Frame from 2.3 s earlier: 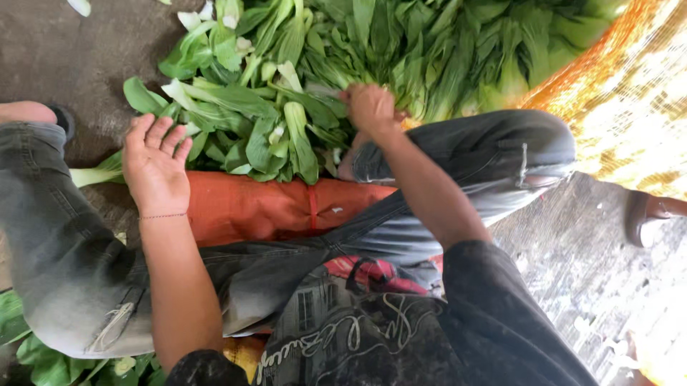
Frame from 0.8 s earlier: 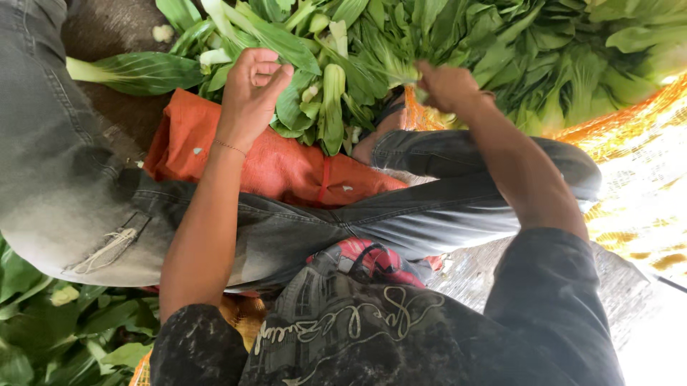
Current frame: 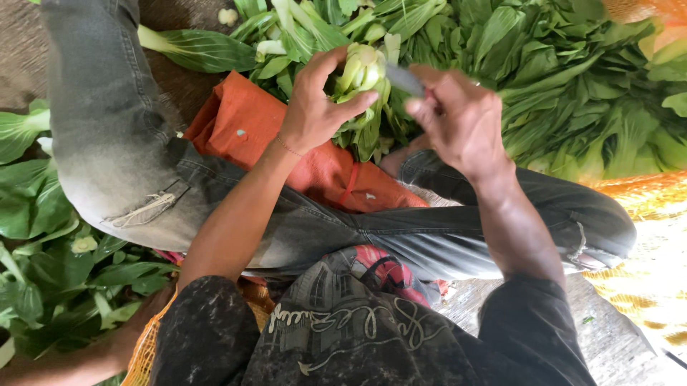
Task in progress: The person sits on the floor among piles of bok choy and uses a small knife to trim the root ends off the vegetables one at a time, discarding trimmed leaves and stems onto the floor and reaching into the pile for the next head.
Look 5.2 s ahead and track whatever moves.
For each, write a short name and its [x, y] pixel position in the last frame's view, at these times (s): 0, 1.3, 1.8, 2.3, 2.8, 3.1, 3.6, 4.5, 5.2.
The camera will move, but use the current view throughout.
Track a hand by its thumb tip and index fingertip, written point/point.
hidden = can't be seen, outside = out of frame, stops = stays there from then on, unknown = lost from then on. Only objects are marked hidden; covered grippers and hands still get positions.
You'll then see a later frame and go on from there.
small knife with red handle: [406, 80] [430, 70] [421, 82] [409, 89] hidden hidden hidden hidden [429, 64]
bok choy head: [361, 80] [373, 107] [370, 97] [379, 110] [392, 135] [396, 109] hidden hidden hidden
slender bok choy head: hidden hidden hidden hidden hidden hidden hidden [482, 91] [360, 102]
left hand: [373, 97]/[356, 53] [379, 132]/[381, 84] [366, 93]/[372, 76] [380, 103]/[382, 80] [378, 135]/[373, 100] [352, 155]/[340, 143] [345, 154]/[339, 126] [348, 153]/[345, 119] [358, 75]/[367, 55]
right hand: [406, 99]/[420, 71] [443, 82]/[446, 91] [385, 118]/[390, 86] [390, 122]/[390, 95] [405, 118]/[417, 96] [394, 52]/[409, 47] [502, 70]/[502, 70] [479, 109]/[488, 83] [377, 99]/[411, 56]

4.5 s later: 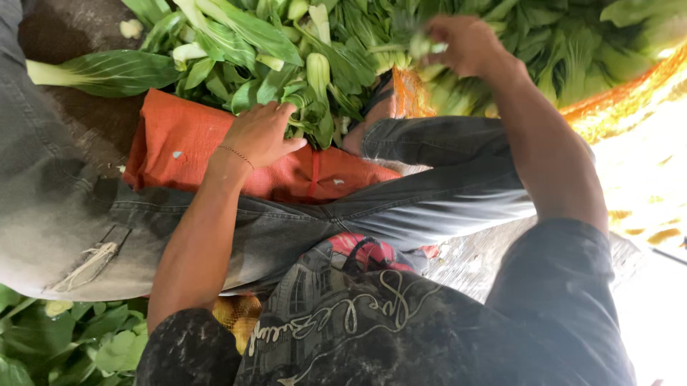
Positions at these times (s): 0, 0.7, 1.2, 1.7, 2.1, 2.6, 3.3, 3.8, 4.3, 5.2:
small knife with red handle: hidden [348, 34] [337, 55] [345, 56] [333, 36] [295, 105] hidden hidden hidden [422, 23]
slender bok choy head: [421, 45] [293, 90] [281, 83] [277, 76] [288, 97] [285, 85] [314, 96] outside hidden hidden
left hand: [302, 142]/[290, 108] [281, 63]/[286, 37] [307, 96]/[284, 51] [307, 100]/[276, 31] [277, 82]/[289, 52] [315, 108]/[288, 74] [334, 123]/[308, 60] [273, 113]/[244, 94] [279, 122]/[257, 96] [284, 119]/[262, 91]
right hand: [423, 64]/[426, 35] [307, 84]/[326, 30] [313, 80]/[317, 54] [327, 78]/[324, 44] [337, 53]/[350, 23] [309, 114]/[326, 87] [323, 121]/[321, 73] outside [453, 58]/[458, 34] [413, 46]/[427, 2]

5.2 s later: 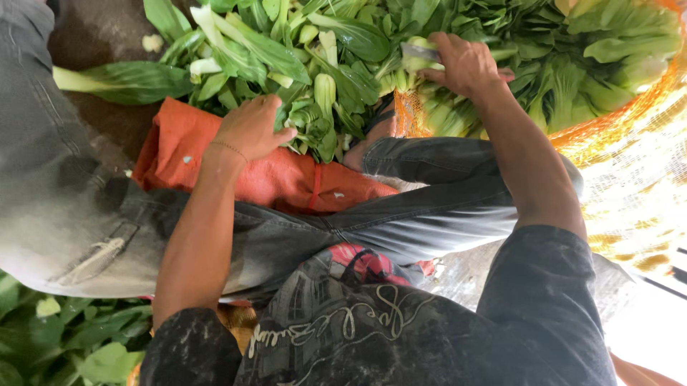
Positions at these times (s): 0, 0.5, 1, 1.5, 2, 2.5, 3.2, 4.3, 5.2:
small knife with red handle: [424, 54] [350, 68] [332, 84] [377, 14] [317, 113] [297, 112] [358, 25] [329, 88] hidden
large bok choy head: [419, 56] [303, 73] [305, 82] [301, 94] [289, 80] [291, 84] [311, 138] [312, 124] hidden
left hand: [290, 134]/[272, 106] [329, 118]/[284, 47] [327, 122]/[279, 49] [316, 130]/[294, 66] [316, 115]/[275, 56] [317, 119]/[279, 65] [328, 160]/[297, 100] [280, 63]/[306, 69] [167, 18]/[140, 10]
right hand: [415, 74]/[429, 36] [323, 104]/[338, 55] [328, 110]/[323, 54] [383, 38]/[387, 12] [337, 107]/[353, 94] [323, 125]/[338, 101] [375, 35]/[392, 29] [333, 118]/[311, 112] unknown

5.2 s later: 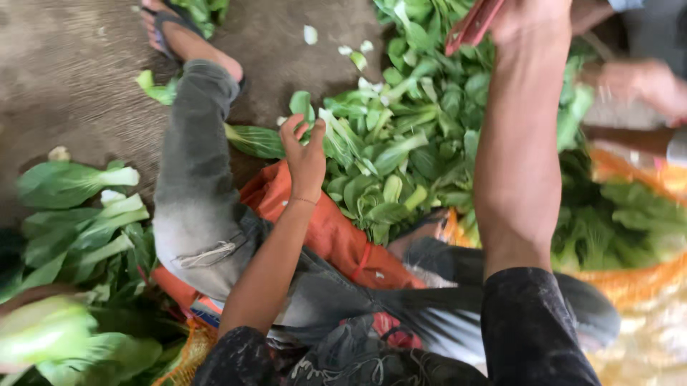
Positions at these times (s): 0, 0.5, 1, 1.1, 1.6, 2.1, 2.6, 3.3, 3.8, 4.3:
small knife with red handle: hidden hidden [516, 179] [516, 180] [456, 259] [426, 197] [401, 208] [408, 222] [446, 190] [429, 200]
pale-stemmed bok choy head: hidden [502, 185] [507, 180] [514, 169] [453, 187] [381, 193] [388, 191] [390, 211] [397, 226] [394, 220]
left hand: [321, 123]/[304, 114] [340, 157]/[328, 141] [341, 158]/[330, 145] [343, 157]/[333, 145] [393, 221]/[399, 178] [387, 187]/[387, 166] [399, 218]/[395, 184] [396, 237]/[397, 197] [400, 260]/[407, 212] [392, 252]/[394, 211]

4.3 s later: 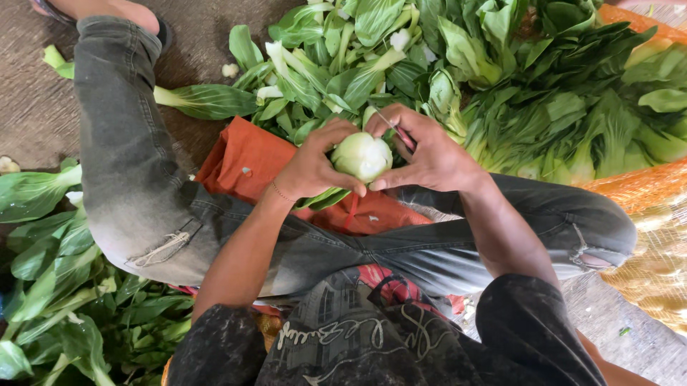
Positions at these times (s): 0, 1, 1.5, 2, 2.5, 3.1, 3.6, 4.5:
small knife with red handle: [393, 127] [380, 90] [384, 93] [387, 97] [373, 98] [339, 143] [337, 156] hidden
pale-stemmed bok choy head: [361, 158] [339, 123] [336, 117] [328, 101] [336, 119] [335, 120] [333, 132] [361, 137]
left hand: [366, 194]/[362, 145] [350, 110]/[342, 87] [328, 96]/[335, 68] [329, 102]/[325, 76] [358, 142]/[354, 91] [341, 129]/[324, 103] [343, 128]/[323, 113] [371, 154]/[357, 122]
right hand: [375, 183]/[376, 131] [362, 123]/[371, 94] [385, 102]/[393, 52] [373, 142]/[363, 120] [365, 130]/[374, 104] [346, 156]/[368, 141] [343, 164]/[372, 154] [369, 158]/[374, 114]

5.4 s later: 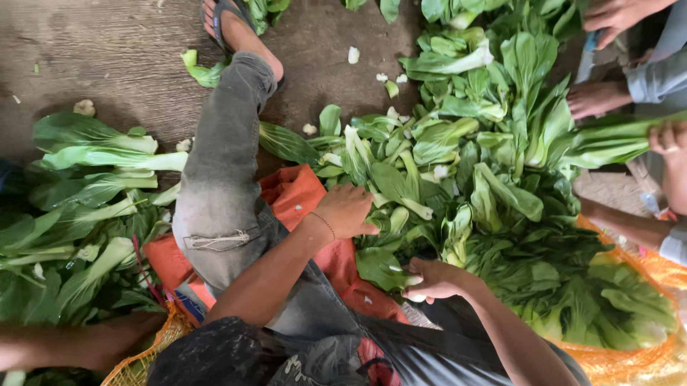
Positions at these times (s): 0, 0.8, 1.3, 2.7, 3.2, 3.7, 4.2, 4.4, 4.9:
small knife with red handle: hidden [560, 119] hidden [454, 256] [427, 246] [407, 219] [428, 231] [441, 225] [463, 234]
thick green bok choy head: hidden hidden hidden [378, 188] [398, 186] [405, 191] [402, 204] [403, 210] [413, 235]
left hand: [374, 232]/[364, 201] [368, 216]/[350, 196] [359, 239]/[345, 218] [385, 184]/[393, 177] [413, 217]/[392, 162] [408, 223]/[399, 170] [408, 221]/[395, 182] [410, 224]/[395, 187] [410, 262]/[421, 212]
right hand: [405, 294]/[410, 276] [584, 5]/[574, 8] [495, 266]/[494, 261] [442, 256]/[453, 233] [432, 252]/[439, 236] [414, 231]/[436, 223] [415, 235]/[433, 229] [436, 223]/[450, 223] [453, 246]/[460, 223]

